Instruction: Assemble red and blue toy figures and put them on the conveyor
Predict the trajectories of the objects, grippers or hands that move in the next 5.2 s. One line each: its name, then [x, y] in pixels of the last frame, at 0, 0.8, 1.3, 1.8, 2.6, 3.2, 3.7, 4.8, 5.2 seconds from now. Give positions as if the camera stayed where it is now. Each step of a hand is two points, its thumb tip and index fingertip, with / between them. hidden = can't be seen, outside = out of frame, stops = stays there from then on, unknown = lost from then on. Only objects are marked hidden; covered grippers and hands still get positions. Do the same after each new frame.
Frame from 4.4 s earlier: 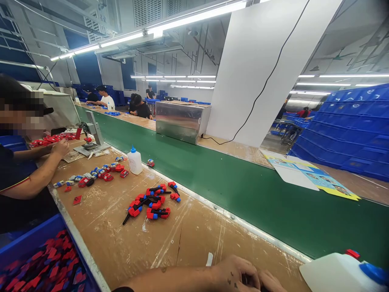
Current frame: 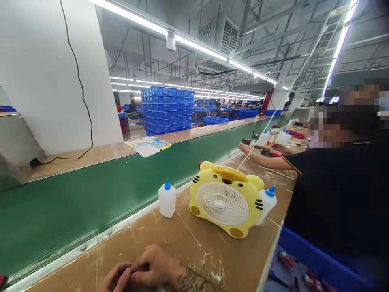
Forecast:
red, white and blue toy body: hidden hidden hidden [71, 239] [71, 239] [71, 239] [71, 239] [90, 242] [114, 274]

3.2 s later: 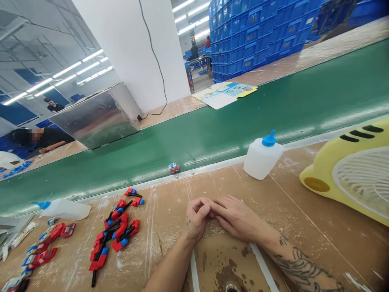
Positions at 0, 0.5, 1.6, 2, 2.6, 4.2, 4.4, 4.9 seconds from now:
red, white and blue toy body: [174, 169] [174, 169] [180, 178] [211, 223] [270, 229] [245, 206] [218, 181] [208, 175]
red and blue toy limb with black tip: [126, 236] [126, 236] [119, 269] [149, 289] outside [221, 192] [205, 173] [182, 151]
left hand: [208, 205]/[213, 211] [209, 207]/[213, 202] [128, 273]/[128, 253] unknown
right hand: [219, 214]/[203, 205] [217, 218]/[207, 210] [189, 170]/[184, 168] [218, 199]/[212, 187] [239, 197]/[225, 192] [223, 203]/[221, 189] [220, 204]/[222, 181] [220, 204]/[219, 190]

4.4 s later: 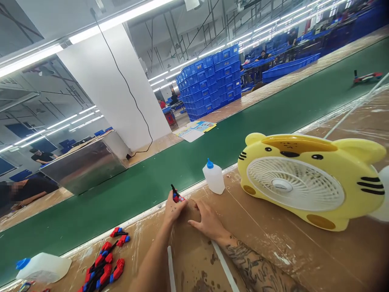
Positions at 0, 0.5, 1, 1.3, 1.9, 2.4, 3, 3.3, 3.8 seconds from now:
red, white and blue toy body: [181, 199] [174, 195] [167, 192] [164, 190] [164, 190] [164, 190] [182, 181] [183, 178] [186, 179]
red and blue toy limb with black tip: [176, 195] [162, 182] [162, 184] [163, 185] [163, 185] [163, 185] [180, 177] [184, 174] [186, 174]
left hand: [185, 200]/[178, 191] [163, 194]/[161, 192] unknown
right hand: [191, 221]/[190, 200] [191, 222]/[190, 209] [191, 218]/[191, 214] [193, 216]/[192, 216] [193, 222]/[194, 226] [191, 221]/[193, 225] [192, 221]/[191, 221] [191, 221]/[190, 218] [191, 220]/[190, 217]

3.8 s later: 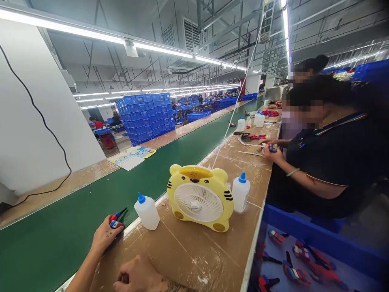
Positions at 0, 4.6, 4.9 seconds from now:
red, white and blue toy body: [114, 224] [83, 222] [83, 222]
red and blue toy limb with black tip: [115, 217] [85, 217] [85, 217]
left hand: [120, 222]/[112, 216] outside outside
right hand: [114, 291]/[114, 286] outside outside

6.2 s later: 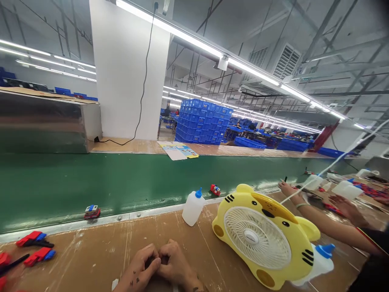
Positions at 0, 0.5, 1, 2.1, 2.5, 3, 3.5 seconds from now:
red, white and blue toy body: [92, 213] [92, 213] [92, 213] [70, 233] [50, 285] [194, 261] [197, 247]
red and blue toy limb with black tip: [40, 256] [40, 256] outside [88, 263] [80, 254] [111, 270] outside
left hand: [162, 257]/[155, 269] [143, 267]/[141, 270] outside [94, 267]/[96, 257] [89, 258]/[90, 252] [109, 282]/[114, 260] outside
right hand: [153, 266]/[165, 268] [152, 268]/[160, 272] [153, 265]/[160, 271] [118, 214]/[120, 208] [136, 233]/[145, 226] [171, 238]/[166, 224] [170, 242]/[167, 231]

